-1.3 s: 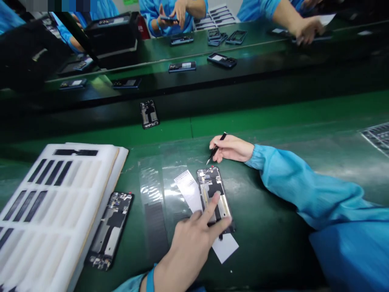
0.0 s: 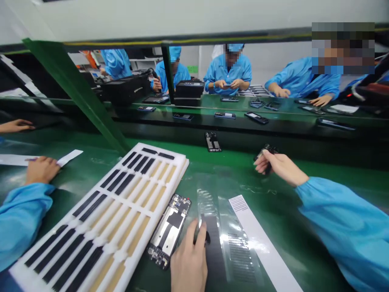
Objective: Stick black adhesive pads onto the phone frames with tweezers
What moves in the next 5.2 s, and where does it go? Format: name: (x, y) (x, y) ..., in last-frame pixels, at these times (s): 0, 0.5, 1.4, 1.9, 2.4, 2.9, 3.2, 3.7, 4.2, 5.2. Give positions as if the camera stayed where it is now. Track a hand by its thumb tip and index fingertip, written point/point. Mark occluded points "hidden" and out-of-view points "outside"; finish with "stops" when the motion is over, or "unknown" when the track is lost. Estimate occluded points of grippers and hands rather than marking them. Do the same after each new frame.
black tweezers: (260, 154) (225, 204) (249, 220) (245, 221) (248, 222) (273, 185) (264, 209) (262, 223) (264, 223) (272, 217)
black phone frame: (265, 157) (296, 154) stops
small black plastic part: (201, 235) (205, 236) (210, 243) (214, 242) (214, 240) (192, 228) (207, 225) hidden hidden (245, 232)
left hand: (195, 243)/(205, 225) (196, 248)/(207, 225) (212, 231)/(221, 221) (215, 233)/(223, 221) (216, 233)/(223, 219) (190, 223)/(193, 208) (213, 225)/(213, 212) (214, 254)/(235, 234) (217, 252)/(236, 236) (249, 227)/(250, 222)
right hand: (259, 149)/(258, 167) (217, 201)/(216, 209) (242, 217)/(231, 206) (241, 216)/(228, 210) (240, 218)/(229, 210) (268, 180)/(258, 185) (259, 205)/(253, 213) (260, 223)/(255, 227) (260, 223)/(254, 225) (268, 215)/(259, 213)

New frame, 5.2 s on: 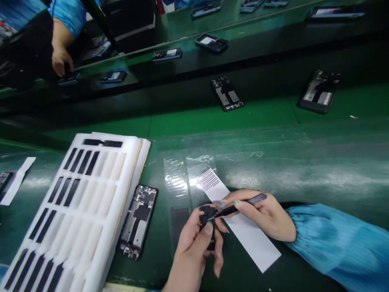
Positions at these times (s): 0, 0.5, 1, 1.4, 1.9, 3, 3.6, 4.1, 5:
black tweezers: (239, 206) (239, 210) (241, 206) (286, 138) hidden (241, 159) (232, 177) stops
black phone frame: (227, 93) (227, 93) (227, 93) (227, 93) (244, 91) (258, 192) stops
small black plastic part: (208, 225) (210, 224) (214, 226) (209, 223) (207, 222) (203, 216) (219, 211) stops
left hand: (212, 219)/(218, 208) (214, 220)/(223, 214) (214, 223)/(220, 206) (209, 217)/(219, 210) (210, 218)/(220, 210) (208, 212)/(218, 203) (203, 219)/(213, 194) (205, 219)/(214, 194) (203, 215)/(213, 192)
right hand: (235, 204)/(223, 203) (234, 210)/(220, 206) (239, 199)/(227, 196) (269, 126)/(253, 133) (253, 90)/(258, 95) (243, 141)/(236, 164) (233, 178)/(221, 182) (232, 178)/(221, 181) (228, 177)/(214, 177)

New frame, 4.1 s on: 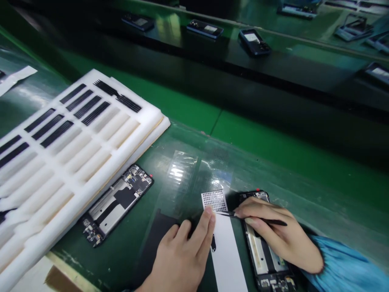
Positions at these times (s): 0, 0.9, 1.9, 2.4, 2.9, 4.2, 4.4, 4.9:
black tweezers: (252, 218) (251, 219) (280, 201) (290, 212) (308, 195) (290, 188) stops
black phone frame: (266, 245) (266, 245) (266, 245) (266, 245) (269, 239) (255, 230) stops
small black plastic part: (213, 242) (212, 237) (203, 233) (205, 236) hidden hidden hidden hidden
left hand: (191, 241)/(212, 217) (190, 234)/(212, 214) (206, 239)/(210, 216) (205, 232)/(215, 222) (253, 286)/(271, 262) (253, 279)/(302, 282) (250, 277)/(293, 277) (256, 280)/(288, 269)
right hand: (249, 218)/(236, 217) (246, 215)/(229, 205) (275, 196)/(256, 202) (277, 207)/(265, 207) (323, 191)/(276, 187) (287, 178)/(283, 190) (286, 178)/(283, 190) (283, 178)/(283, 190)

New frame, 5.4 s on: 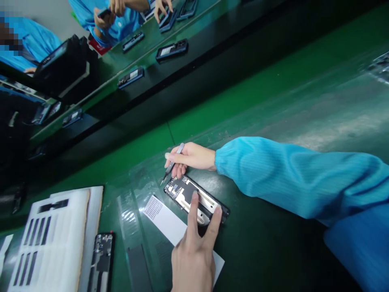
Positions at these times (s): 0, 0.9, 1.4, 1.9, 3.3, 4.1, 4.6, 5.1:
black tweezers: (173, 163) (186, 159) (186, 135) (187, 103) (130, 243) outside outside outside
black phone frame: (196, 201) (198, 203) (202, 183) (185, 122) (218, 105) stops
small black plastic part: hidden hidden hidden hidden (136, 261) outside outside outside
left hand: (195, 241)/(218, 208) (112, 287)/(116, 268) (121, 283)/(129, 265) (131, 277)/(136, 258) (133, 279)/(141, 253) outside outside outside
right hand: (164, 156)/(168, 167) (183, 156)/(187, 165) (201, 170)/(206, 175) (179, 86)/(182, 114) (121, 245)/(127, 248) outside outside outside

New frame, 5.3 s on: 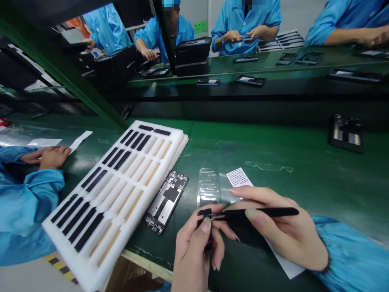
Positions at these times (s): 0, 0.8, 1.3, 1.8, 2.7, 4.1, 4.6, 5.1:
black tweezers: (254, 213) (264, 165) (251, 137) (245, 140) (248, 150) (248, 148) (250, 149) (254, 154)
small black plastic part: (206, 227) hidden hidden hidden (225, 163) hidden hidden hidden
left hand: (206, 214)/(219, 206) (213, 200)/(237, 187) (206, 182)/(226, 166) (207, 174)/(224, 158) (229, 161)/(234, 161) (169, 200)/(155, 197) unknown
right hand: (251, 204)/(238, 189) (261, 160)/(255, 169) (250, 129)/(242, 141) (241, 136)/(236, 143) (244, 148)/(236, 150) (243, 139)/(238, 145) (246, 139)/(246, 147) (251, 146)/(247, 148)

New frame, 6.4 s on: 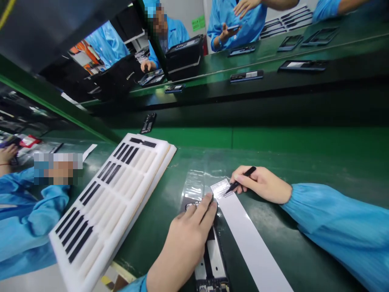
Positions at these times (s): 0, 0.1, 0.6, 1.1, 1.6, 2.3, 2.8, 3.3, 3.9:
black tweezers: (239, 181) (239, 182) (244, 186) (243, 183) (243, 182) (238, 181) (240, 182) (234, 178) (201, 194)
black phone frame: (205, 250) (205, 250) (205, 250) (205, 250) (205, 250) (205, 250) (205, 250) (210, 244) (226, 249)
small black plastic part: hidden hidden hidden hidden hidden hidden (225, 219) (231, 246) hidden
left hand: (194, 223)/(214, 204) (197, 219)/(218, 200) (203, 217)/(222, 201) (205, 218)/(223, 202) (208, 220)/(223, 204) (210, 221)/(224, 202) (212, 220)/(223, 202) (224, 250)/(228, 220) (220, 284)/(234, 285)
right hand: (233, 177)/(232, 184) (234, 178)/(233, 185) (238, 186)/(234, 191) (238, 185)/(233, 190) (239, 185)/(234, 189) (231, 183)/(229, 191) (232, 179)/(231, 190) (228, 174)/(228, 191) (193, 192)/(201, 210)

